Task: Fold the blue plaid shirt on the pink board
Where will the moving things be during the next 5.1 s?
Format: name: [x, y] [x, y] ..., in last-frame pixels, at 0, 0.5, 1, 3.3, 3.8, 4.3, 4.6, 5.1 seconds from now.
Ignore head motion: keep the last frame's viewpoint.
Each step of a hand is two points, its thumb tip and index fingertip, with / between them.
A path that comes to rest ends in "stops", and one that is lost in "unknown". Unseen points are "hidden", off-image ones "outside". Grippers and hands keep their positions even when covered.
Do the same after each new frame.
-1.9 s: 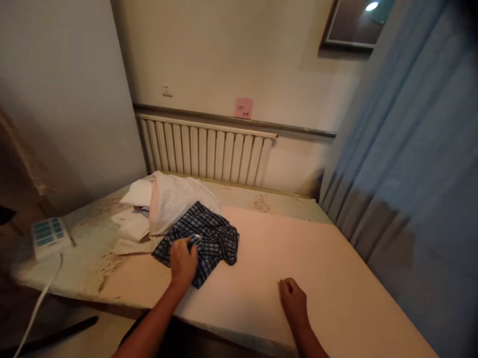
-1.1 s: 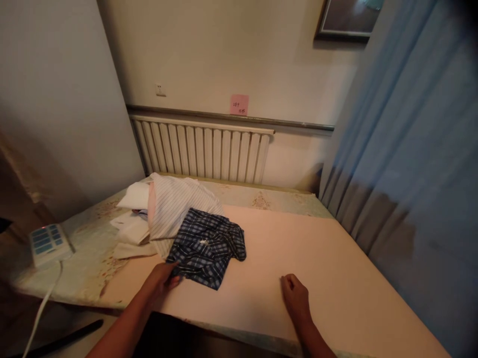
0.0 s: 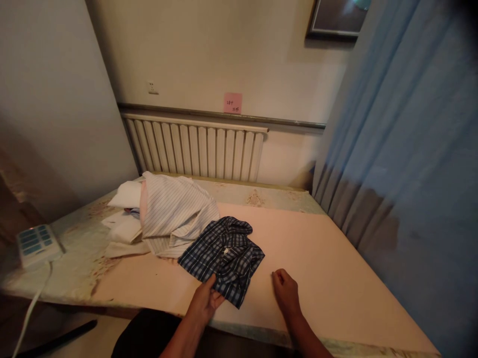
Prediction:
blue plaid shirt: [223, 258] [229, 267] [232, 275] [238, 267] [240, 265] [271, 287] [265, 202] [260, 227]
left hand: [218, 275]/[219, 276] [233, 292]/[231, 291] [247, 307]/[246, 321] [199, 289]/[196, 284] [209, 280]/[206, 281] [220, 254]/[222, 241] [237, 154]/[234, 152] [240, 229]/[238, 229]
right hand: [274, 273]/[277, 283] [272, 276]/[271, 269] [272, 276]/[270, 267] [268, 296]/[273, 309] [264, 295]/[260, 291] [332, 253]/[327, 245] [306, 153]/[311, 154] [285, 243]/[287, 244]

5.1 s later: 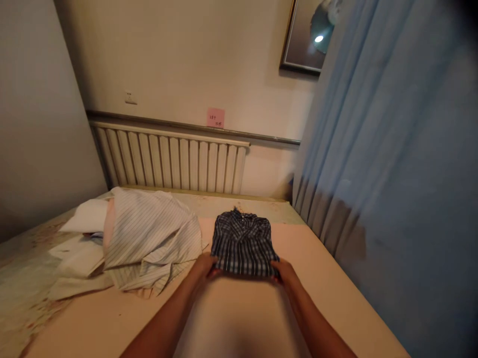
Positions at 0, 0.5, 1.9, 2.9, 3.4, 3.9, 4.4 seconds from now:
blue plaid shirt: [243, 246] [242, 263] [243, 267] stops
left hand: [222, 250]/[220, 250] [212, 295]/[213, 294] [204, 283]/[206, 285] [201, 283]/[203, 293] [202, 282]/[202, 293] [202, 280]/[205, 285] [215, 258]/[215, 259]

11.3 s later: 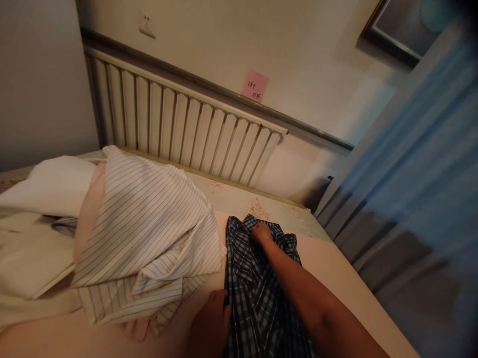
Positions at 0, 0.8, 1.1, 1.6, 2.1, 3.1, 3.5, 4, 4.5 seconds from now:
blue plaid shirt: [261, 288] [260, 293] [262, 293] [264, 297] [261, 295] [257, 288] [259, 295] [264, 316] [266, 319]
right hand: [251, 224]/[255, 223] [258, 229]/[255, 229] [271, 227]/[268, 227] [277, 237]/[276, 238] [259, 223]/[256, 223] [241, 212]/[239, 213] [242, 223]/[239, 217] [249, 289]/[243, 271] [250, 287]/[245, 271]

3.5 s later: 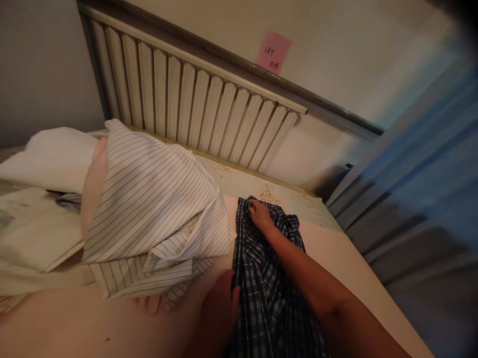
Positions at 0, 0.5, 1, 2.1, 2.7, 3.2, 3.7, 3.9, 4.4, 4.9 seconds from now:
blue plaid shirt: [269, 280] [274, 301] [275, 305] [274, 307] [278, 302] [273, 280] [264, 262] [264, 264] [264, 286] [276, 311]
left hand: [234, 287]/[237, 275] [232, 294]/[239, 277] [232, 290]/[237, 277] [244, 288]/[242, 262] [250, 311]/[253, 272] [250, 315]/[251, 274] [248, 318]/[250, 276] [245, 311]/[247, 275] [230, 290]/[227, 263] [231, 317]/[225, 300]
right hand: [251, 208]/[248, 202] [258, 273]/[252, 256] [259, 272]/[253, 256] [260, 271]/[253, 256] [260, 271]/[254, 257] [238, 216]/[239, 218] [242, 208]/[241, 210] [239, 202]/[241, 205] [270, 227]/[267, 226] [341, 327]/[333, 321]

